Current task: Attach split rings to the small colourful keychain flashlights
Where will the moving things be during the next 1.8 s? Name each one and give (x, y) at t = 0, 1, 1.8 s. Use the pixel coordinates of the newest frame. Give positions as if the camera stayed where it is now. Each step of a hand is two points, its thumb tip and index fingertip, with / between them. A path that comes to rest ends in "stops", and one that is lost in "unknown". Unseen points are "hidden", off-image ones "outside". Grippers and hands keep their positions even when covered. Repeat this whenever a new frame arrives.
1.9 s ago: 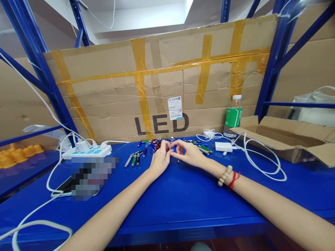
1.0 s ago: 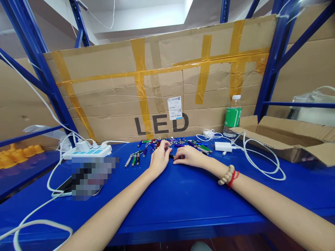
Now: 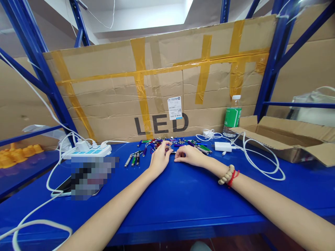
left hand: (171, 150)/(172, 145) (174, 152)/(176, 142) (160, 142)/(162, 138)
right hand: (175, 160)/(176, 160) (173, 147)/(172, 149) (180, 145)/(176, 145)

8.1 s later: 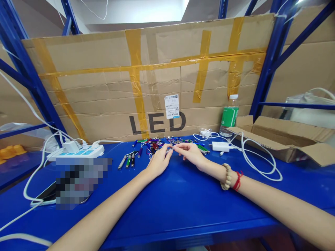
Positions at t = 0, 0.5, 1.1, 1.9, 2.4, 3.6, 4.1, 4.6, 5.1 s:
blue keychain flashlight: (170, 149) (170, 148) (170, 149) (167, 154) stops
left hand: (172, 151)/(174, 148) (173, 150)/(174, 148) (171, 150)/(174, 151) (170, 153)/(171, 155) (167, 153)/(167, 154) stops
right hand: (174, 148)/(172, 148) (173, 149)/(172, 150) (174, 149)/(173, 150) (163, 137)/(168, 133) (164, 137)/(167, 134) unknown

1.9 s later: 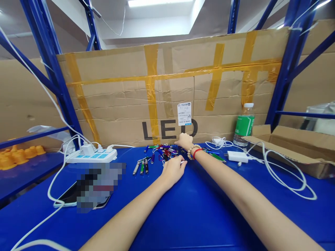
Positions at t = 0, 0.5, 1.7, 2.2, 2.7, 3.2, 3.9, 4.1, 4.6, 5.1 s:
small metal split ring: hidden hidden hidden hidden hidden hidden hidden hidden (183, 145) (181, 158)

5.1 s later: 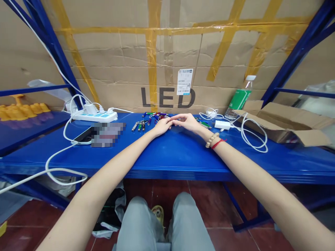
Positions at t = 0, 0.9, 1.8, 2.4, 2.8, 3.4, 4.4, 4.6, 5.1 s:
blue keychain flashlight: (170, 122) (174, 122) (177, 126) (176, 125) (175, 123) (178, 123) (174, 120) stops
small metal split ring: (172, 120) (176, 122) (179, 126) (178, 124) (178, 122) hidden (177, 119) stops
left hand: (174, 121)/(174, 125) (177, 121)/(176, 127) (179, 127)/(177, 133) (178, 124)/(180, 130) (176, 125)/(180, 126) (178, 124)/(181, 124) (175, 122)/(177, 122) stops
right hand: (172, 122)/(170, 119) (176, 123)/(176, 123) (179, 129)/(181, 128) (176, 124)/(179, 128) (175, 120)/(179, 127) (177, 118)/(179, 126) (177, 119)/(175, 121) stops

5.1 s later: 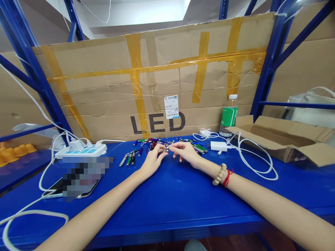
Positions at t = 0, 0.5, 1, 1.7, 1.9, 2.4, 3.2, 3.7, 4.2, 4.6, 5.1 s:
blue keychain flashlight: (164, 150) (165, 150) (164, 152) (169, 153) (169, 154) (169, 156) (166, 152) (168, 153) (170, 158) (168, 155) (167, 153)
small metal split ring: (167, 149) (168, 148) (167, 150) (171, 153) (171, 154) (171, 155) (170, 153) (170, 152) (171, 157) (170, 155) (169, 151)
left hand: (167, 153)/(167, 150) (168, 154)/(170, 148) (165, 152)/(169, 152) (168, 154)/(171, 158) (169, 156)/(171, 160) (168, 157)/(173, 159) (167, 154)/(172, 152) (167, 154)/(172, 153) (169, 159)/(169, 162) (168, 158)/(169, 161) (168, 156)/(170, 155)
right hand: (169, 148)/(168, 149) (168, 149)/(169, 150) (167, 151)/(167, 153) (169, 155)/(170, 155) (170, 156)/(171, 156) (169, 157)/(174, 158) (167, 153)/(172, 154) (169, 154)/(170, 154) (170, 159)/(175, 160) (167, 156)/(175, 159) (168, 150)/(175, 156)

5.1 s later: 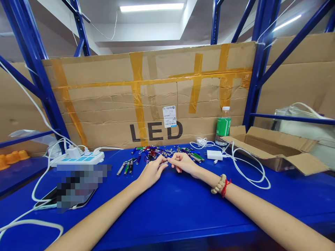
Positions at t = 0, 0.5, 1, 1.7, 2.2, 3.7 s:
left hand: (167, 164)/(168, 163) (153, 151)/(155, 150) (155, 151)/(157, 151) (157, 152)/(159, 152) (159, 153)/(161, 153) (161, 154)/(162, 154)
right hand: (167, 159)/(173, 164) (172, 159)/(173, 161) (180, 159)/(178, 155) (176, 161)/(174, 159) (176, 161)/(174, 160) (175, 162)/(178, 161)

